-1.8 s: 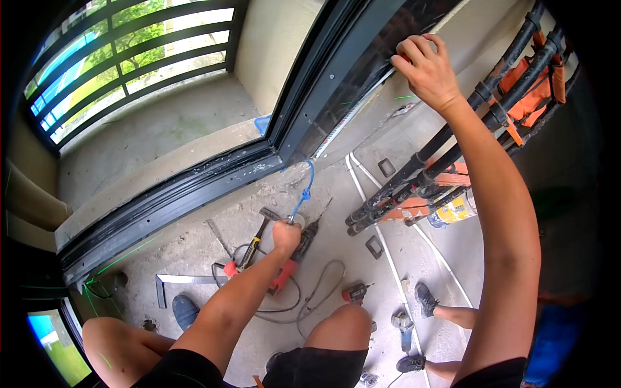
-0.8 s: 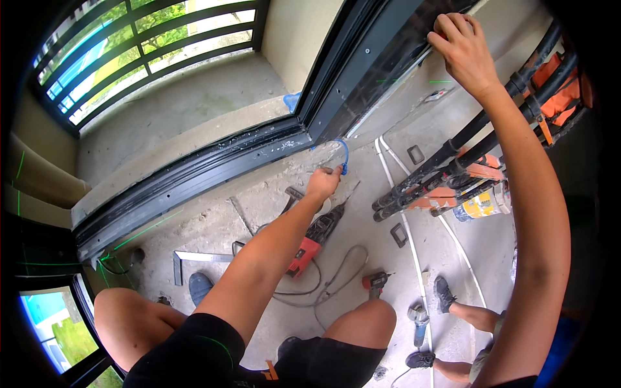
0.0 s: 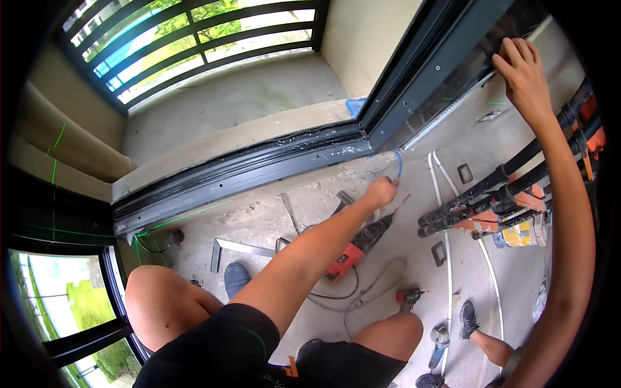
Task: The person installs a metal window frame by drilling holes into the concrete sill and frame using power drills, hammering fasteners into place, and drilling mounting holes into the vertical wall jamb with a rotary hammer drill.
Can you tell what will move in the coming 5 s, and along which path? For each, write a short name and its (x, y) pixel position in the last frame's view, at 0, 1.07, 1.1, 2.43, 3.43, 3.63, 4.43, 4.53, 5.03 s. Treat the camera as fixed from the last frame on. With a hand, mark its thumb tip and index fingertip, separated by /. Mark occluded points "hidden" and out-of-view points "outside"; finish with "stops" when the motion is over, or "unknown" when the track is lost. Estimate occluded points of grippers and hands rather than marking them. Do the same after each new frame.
red rotary hammer drill: (349, 255) (349, 255) (349, 255) (349, 255) (378, 339) (312, 375) (148, 316) (135, 297) (120, 248)
orange tape measure: (508, 55) (532, 125) (525, 134) (387, 285) stops
pump bulb with blue hose: (387, 182) (424, 247) stops
left hand: (396, 177)/(387, 186) (350, 202)/(364, 190) (332, 199)/(352, 192) (268, 191)/(253, 142) (387, 286)/(379, 276) (341, 285)/(366, 293) (210, 209)/(260, 212) (203, 196)/(254, 193) (193, 186)/(245, 177)
right hand: (508, 66)/(501, 56) (526, 136)/(524, 131) (525, 147)/(525, 142) (356, 251)/(355, 260) (390, 338)/(397, 321) (354, 385)/(379, 346) outside outside/(269, 384) (229, 376)/(263, 351)

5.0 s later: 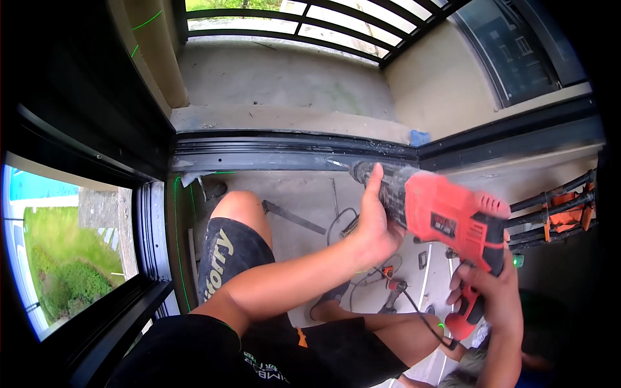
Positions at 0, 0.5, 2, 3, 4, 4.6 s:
red rotary hammer drill: (437, 207) (435, 202) (414, 176) (435, 191) (473, 259) (354, 222)
left hand: (376, 165)/(416, 176) (372, 163)/(413, 172) (358, 154)/(397, 160) (276, 143)/(268, 121) (267, 138)/(263, 119) (259, 135)/(255, 118)
right hand: (462, 270)/(466, 257) (463, 269)/(470, 248) (448, 240)/(453, 228) (463, 233)/(460, 200) (469, 270)/(465, 256) (364, 229)/(357, 231)

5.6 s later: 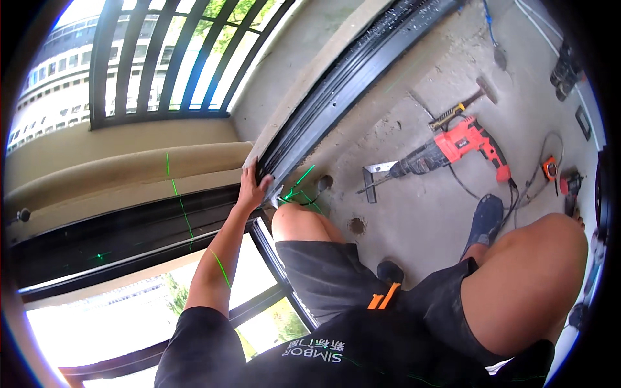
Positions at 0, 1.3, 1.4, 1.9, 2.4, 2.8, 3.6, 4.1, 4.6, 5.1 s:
blue corded drill: hidden (472, 320) (473, 303) (513, 263) (577, 120) (305, 83) (208, 166) stops
left hand: (269, 176)/(255, 156) (251, 167)/(244, 150) (255, 169)/(249, 151) (276, 183)/(259, 162) (439, 133)/(454, 129) (277, 89)/(301, 71) (181, 159)/(198, 150) (186, 155)/(204, 151) (183, 150)/(203, 151) (186, 153)/(204, 157)
right hand: (540, 273)/(545, 274) (501, 327)/(490, 333) (487, 324)/(473, 326) (535, 285)/(531, 288) (573, 165)/(584, 110) (314, 129)/(277, 46) (217, 172)/(222, 164) (212, 171)/(221, 166) stops

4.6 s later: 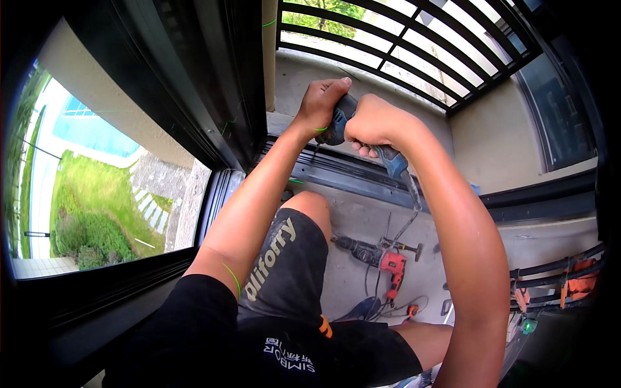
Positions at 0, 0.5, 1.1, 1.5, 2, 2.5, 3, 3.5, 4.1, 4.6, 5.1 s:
blue corded drill: (341, 118) (340, 121) (345, 124) (345, 124) (347, 129) (342, 127) (347, 128) (347, 134) (342, 132) stops
left hand: (347, 80)/(346, 103) (345, 84)/(339, 106) (352, 86)/(346, 109) (348, 87)/(349, 108) (348, 95)/(348, 115) (344, 95)/(340, 114) (346, 97)/(343, 114) (349, 103)/(348, 119) (343, 99)/(338, 116) stops
right hand: (351, 134)/(354, 140) (353, 134)/(353, 142) (357, 141)/(361, 145) (361, 139)/(363, 146) (365, 147)/(366, 156) (361, 147)/(365, 157) (358, 148)/(365, 153) (363, 151)/(368, 159) (360, 147)/(362, 159) stops

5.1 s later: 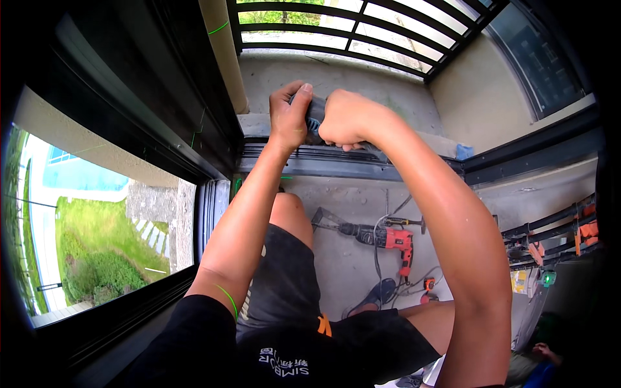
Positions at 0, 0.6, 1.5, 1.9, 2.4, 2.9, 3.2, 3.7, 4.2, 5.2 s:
blue corded drill: (314, 116) (314, 120) (406, 180) (405, 278) (399, 253) (403, 313) (394, 313) (439, 260) (368, 158) (340, 137)
left hand: (308, 87)/(309, 104) (311, 85)/(312, 104) (327, 106)/(374, 133) (456, 233)/(443, 244) (460, 294)/(438, 276) (453, 314)/(448, 302) (450, 314)/(438, 300) (454, 250)/(444, 227) (333, 131)/(362, 140) (311, 124)/(341, 122)
right hand: (334, 132)/(338, 139) (326, 142)/(338, 146) (406, 224)/(423, 184) (379, 311)/(410, 270) (429, 288)/(450, 269) (422, 289)/(437, 274) (420, 290)/(431, 275) (469, 261)/(477, 227) (369, 200)/(372, 189) (344, 163)/(352, 149)

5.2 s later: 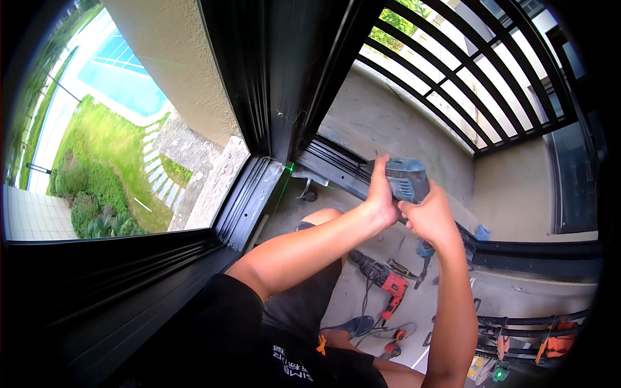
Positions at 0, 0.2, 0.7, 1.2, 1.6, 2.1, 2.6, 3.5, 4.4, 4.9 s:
red rotary hammer drill: (392, 283) (392, 283) (392, 283) (392, 283) (392, 283) (392, 283) (392, 283) (393, 274) (504, 158) (452, 147)
blue corded drill: (407, 179) (406, 179) (405, 174) (506, 298) (434, 371) outside hidden hidden hidden hidden
left hand: (385, 155)/(410, 166) (386, 154)/(410, 166) (383, 152)/(411, 162) (413, 225)/(409, 219) (377, 211)/(406, 180) (374, 188)/(402, 172) (375, 197)/(403, 174) (387, 255)/(415, 223) (501, 201)/(535, 112) (459, 188)/(466, 103)
right hand: (403, 203)/(412, 195) (404, 203)/(413, 194) (404, 198)/(411, 184) (496, 324)/(505, 312) (426, 381)/(422, 375) outside/(316, 387) (311, 366)/(305, 361) (398, 302)/(404, 298) (552, 233)/(570, 191) (515, 203)/(523, 183)

